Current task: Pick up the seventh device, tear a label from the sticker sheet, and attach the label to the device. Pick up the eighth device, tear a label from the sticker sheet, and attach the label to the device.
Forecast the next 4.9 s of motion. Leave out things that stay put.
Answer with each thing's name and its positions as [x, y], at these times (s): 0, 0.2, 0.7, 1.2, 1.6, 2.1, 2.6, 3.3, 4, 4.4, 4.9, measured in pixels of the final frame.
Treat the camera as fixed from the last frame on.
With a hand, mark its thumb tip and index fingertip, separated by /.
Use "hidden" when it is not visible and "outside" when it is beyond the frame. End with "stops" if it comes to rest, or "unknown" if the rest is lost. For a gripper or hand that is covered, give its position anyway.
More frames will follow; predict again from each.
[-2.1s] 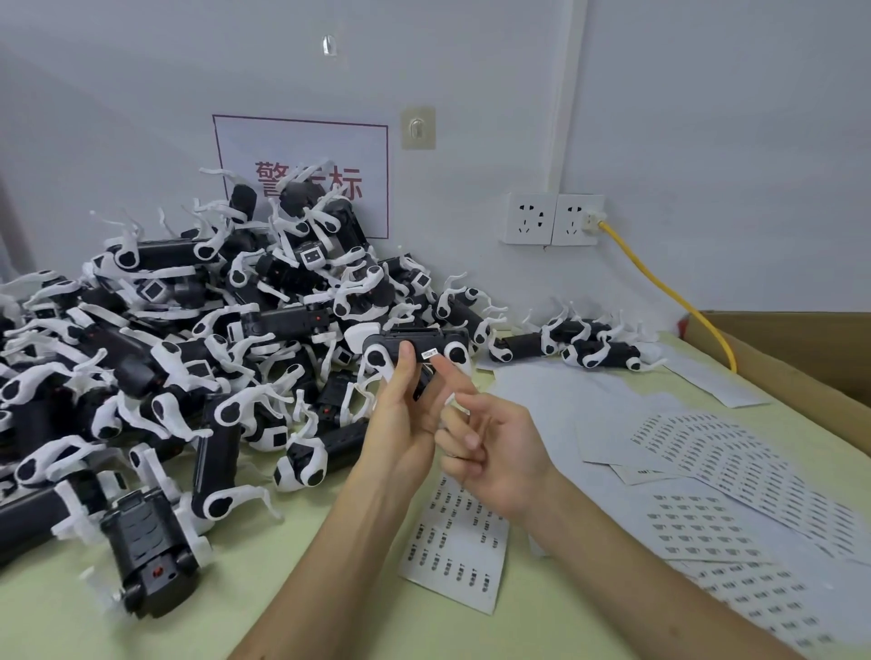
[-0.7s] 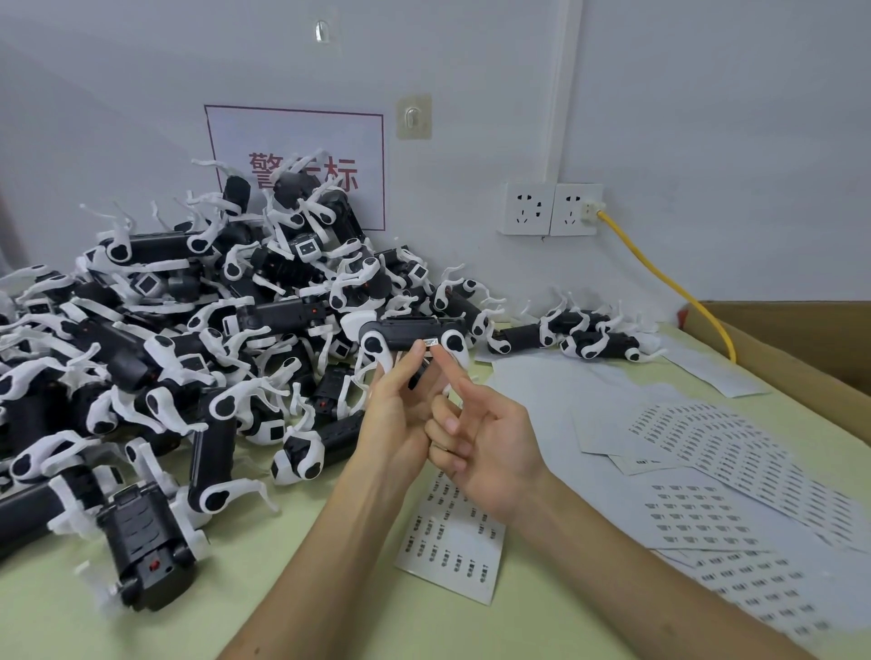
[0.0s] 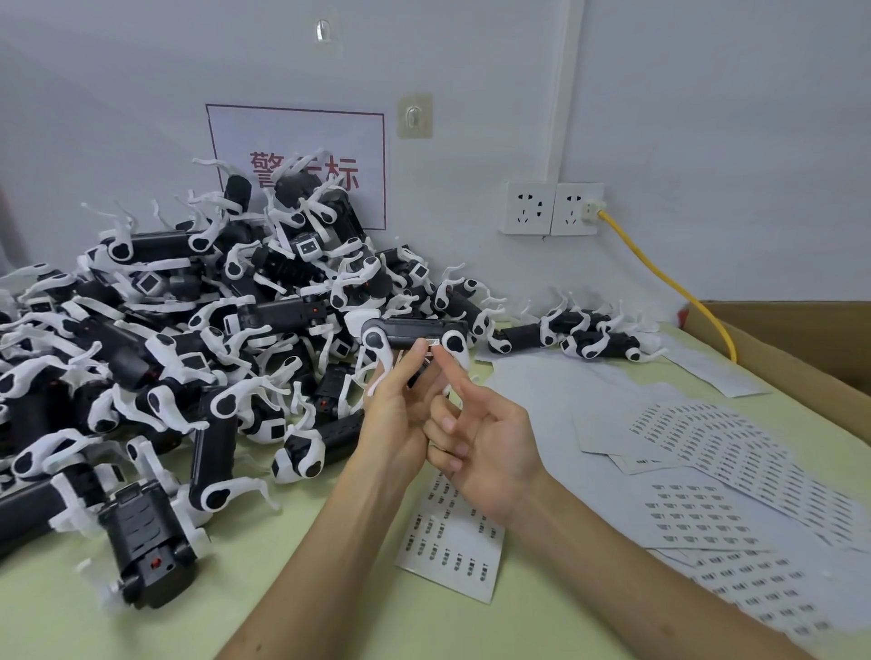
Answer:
black and white robot dog toy: [414, 332] [417, 332] [410, 336] [408, 338] [413, 336] [380, 339] [398, 333] [428, 336] outside hidden hidden
black and white robot dog toy: hidden hidden hidden hidden hidden [430, 395] [430, 395] [426, 379] [423, 366] [427, 364] [456, 364]
left hand: [428, 342]/[439, 354] [435, 344]/[444, 359] [431, 347]/[424, 355] [426, 350]/[423, 367] [428, 347]/[416, 363] [395, 344]/[391, 357] [420, 337]/[417, 342] [430, 344]/[445, 347] [454, 405]/[465, 368] [437, 389]/[443, 386] [425, 342]/[438, 359]
right hand: [448, 381]/[424, 348] [450, 378]/[426, 346] [446, 382]/[420, 351] [446, 380]/[420, 351] [449, 380]/[424, 351] [451, 374]/[431, 346] [495, 350]/[480, 324] [440, 371]/[450, 331] [719, 337]/[687, 326] [625, 330]/[602, 317] [494, 356]/[485, 319]

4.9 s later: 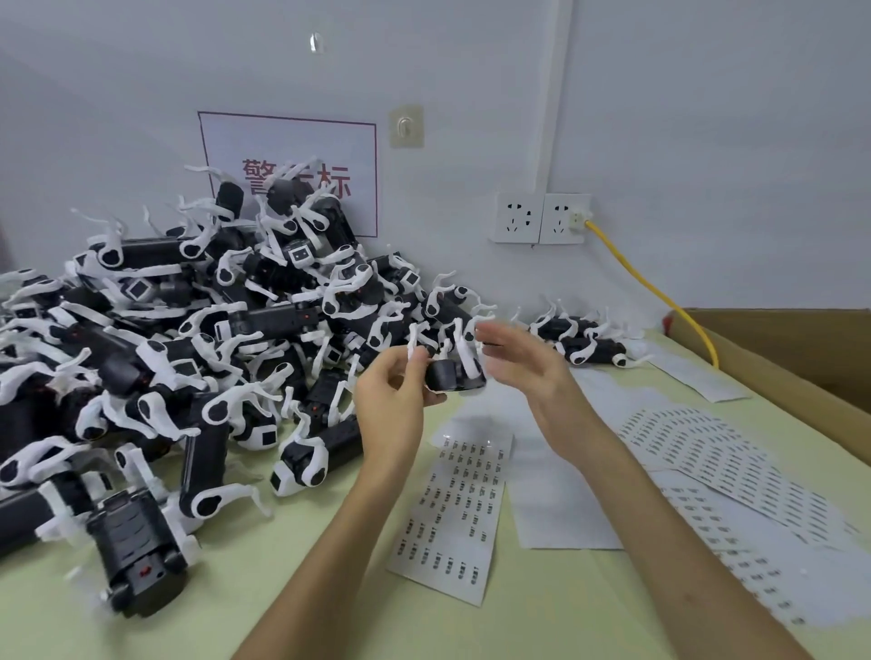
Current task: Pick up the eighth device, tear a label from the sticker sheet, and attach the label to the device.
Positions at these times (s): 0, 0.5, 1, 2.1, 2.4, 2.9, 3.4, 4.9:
black and white robot dog toy: [446, 370] [463, 407] [497, 338] [439, 371] [454, 367] [452, 363] [448, 364] [438, 374]
white sticker sheet: [456, 510] [456, 510] [456, 510] [456, 510] [456, 510] [456, 510] [456, 510] [474, 476]
left hand: [416, 348]/[429, 365] [435, 345]/[448, 362] [483, 375]/[454, 335] [420, 340]/[418, 338] [461, 374]/[438, 326] [453, 363]/[407, 337] [455, 362]/[466, 365] [418, 344]/[465, 372]
right hand: [484, 361]/[475, 326] [463, 392]/[465, 330] [528, 333]/[516, 327] [444, 389]/[459, 376] [467, 363]/[475, 371] [474, 364]/[471, 352] [485, 353]/[463, 347] [463, 393]/[464, 381]

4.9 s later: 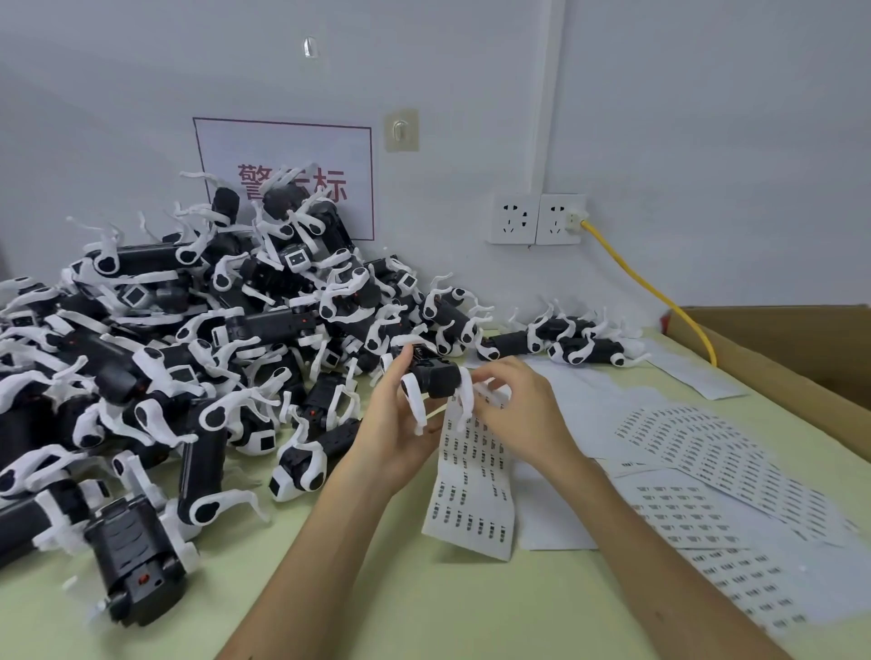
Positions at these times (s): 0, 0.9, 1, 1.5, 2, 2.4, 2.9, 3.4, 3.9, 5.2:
black and white robot dog toy: [435, 377] [439, 383] [442, 382] [437, 385] [429, 387] [432, 388] [411, 392] [413, 387] [408, 388] [367, 357]
white sticker sheet: [472, 479] [460, 476] [462, 478] [450, 483] [450, 477] [437, 466] [426, 489] [415, 462] [406, 471] [436, 489]
left hand: [415, 347]/[463, 375] [435, 359]/[456, 387] [437, 359]/[459, 391] [431, 361]/[466, 398] [422, 363]/[461, 399] [424, 361]/[466, 390] [396, 365]/[432, 399] [394, 364]/[429, 375] [393, 360]/[448, 378] [355, 333]/[401, 333]
right hand: [461, 395]/[462, 383] [465, 391]/[470, 401] [470, 390]/[473, 397] [464, 391]/[466, 403] [458, 393]/[458, 392] [461, 393]/[468, 406] [459, 413]/[450, 420] [462, 393]/[459, 402] [462, 400]/[458, 406] [467, 377]/[460, 376]

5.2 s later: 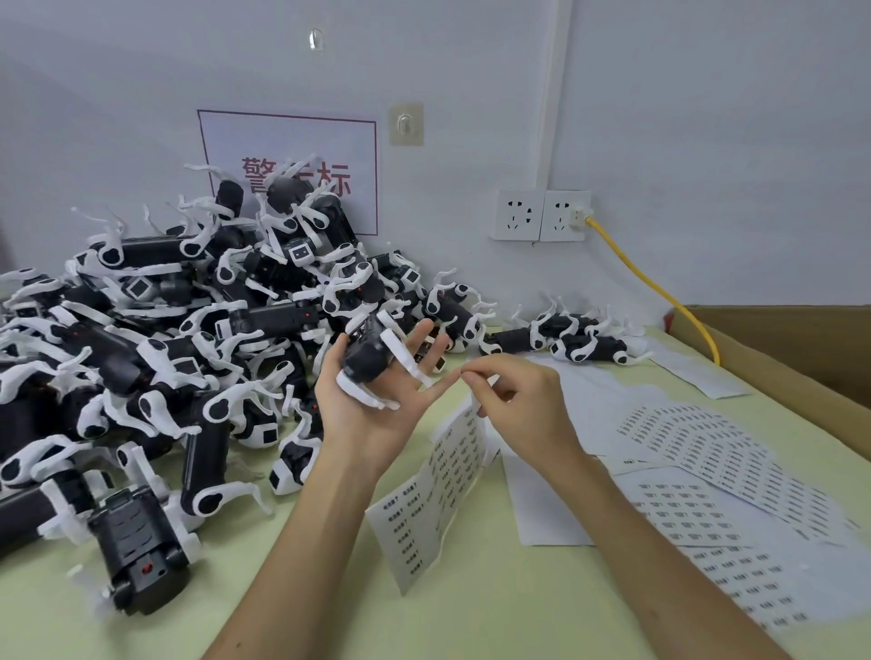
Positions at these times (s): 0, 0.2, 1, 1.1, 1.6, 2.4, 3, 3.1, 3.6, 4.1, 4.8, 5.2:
black and white robot dog toy: [370, 351] [366, 349] [399, 348] [402, 347] [416, 347] [398, 343] [383, 330] [380, 332] [394, 338] [400, 339] [397, 342] [395, 344]
white sticker sheet: [438, 483] [436, 484] [431, 483] [433, 484] [430, 483] [424, 493] [432, 508] stops
small white label: hidden hidden hidden hidden hidden [459, 350] [475, 365] [474, 360] [415, 343] stops
left hand: [359, 327]/[404, 328] [351, 328]/[403, 322] [391, 329]/[452, 350] [393, 331]/[438, 350] [404, 334]/[445, 345] [389, 334]/[411, 337] [388, 336]/[400, 331] [400, 340]/[405, 338] [412, 345]/[432, 351] [419, 343]/[446, 356] [423, 345]/[440, 358] [425, 351]/[435, 366]
right hand: [470, 373]/[463, 372] [471, 369]/[462, 363] [464, 378]/[462, 380] [466, 383]/[466, 385] [460, 384]/[471, 392] [476, 364]/[460, 347] [470, 382]/[464, 355] [473, 369]/[460, 347] [433, 400]/[410, 347] [434, 398]/[412, 346] [431, 398]/[410, 349] [433, 400]/[409, 353]

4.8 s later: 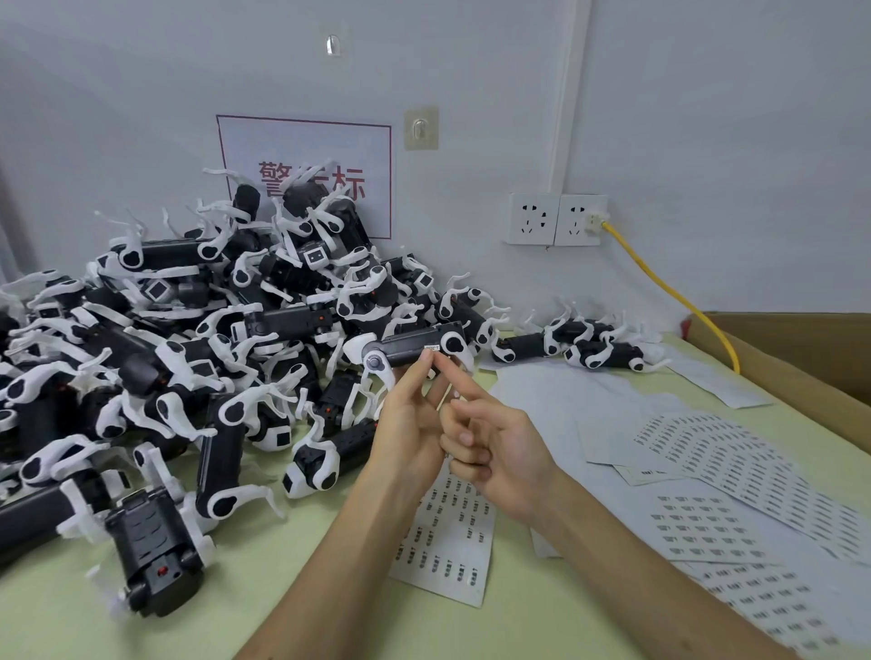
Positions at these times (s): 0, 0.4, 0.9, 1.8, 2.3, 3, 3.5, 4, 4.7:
black and white robot dog toy: [412, 347] [410, 349] [409, 351] [407, 351] [404, 352] [392, 348] [432, 344] [437, 347] [439, 347]
left hand: [439, 350]/[456, 364] [440, 356]/[451, 372] [439, 354]/[453, 363] [435, 356]/[436, 360] [430, 356]/[431, 364] [417, 356]/[409, 363] [452, 353]/[450, 361] [435, 356]/[446, 354] [450, 347]/[458, 352]
right hand: [446, 404]/[425, 354] [447, 406]/[424, 358] [448, 406]/[421, 360] [446, 404]/[421, 363] [450, 402]/[419, 361] [467, 392]/[436, 365] [502, 370]/[488, 361] [443, 388]/[462, 340] [453, 386]/[464, 338]

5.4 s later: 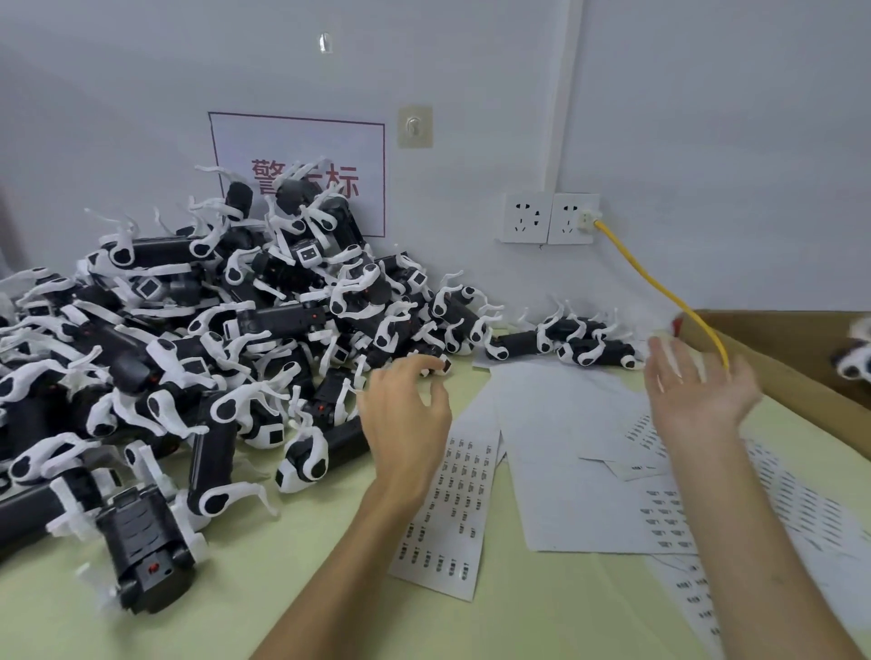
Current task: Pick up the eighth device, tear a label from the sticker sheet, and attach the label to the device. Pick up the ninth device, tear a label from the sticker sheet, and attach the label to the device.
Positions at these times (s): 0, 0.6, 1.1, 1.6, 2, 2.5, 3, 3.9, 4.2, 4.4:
black and white robot dog toy: [335, 446] [360, 435] [453, 427] [475, 359] [458, 349] [449, 374] [482, 345] [448, 145] [438, 126] [438, 139]
left hand: [432, 376]/[443, 365] [424, 389]/[456, 389] [432, 392]/[458, 384] [424, 377]/[401, 366] [435, 355]/[435, 357] [427, 348]/[427, 382] [414, 362]/[432, 382] [453, 167]/[474, 178] [435, 148]/[461, 154] [431, 157]/[461, 171]
right hand: [729, 356]/[695, 345] [488, 392]/[475, 373] [432, 455]/[422, 424] [510, 342]/[499, 342] [501, 343]/[491, 343] [462, 404]/[469, 350] [490, 372]/[484, 365] [472, 180]/[461, 166] [494, 152]/[459, 151] [493, 155]/[464, 150]

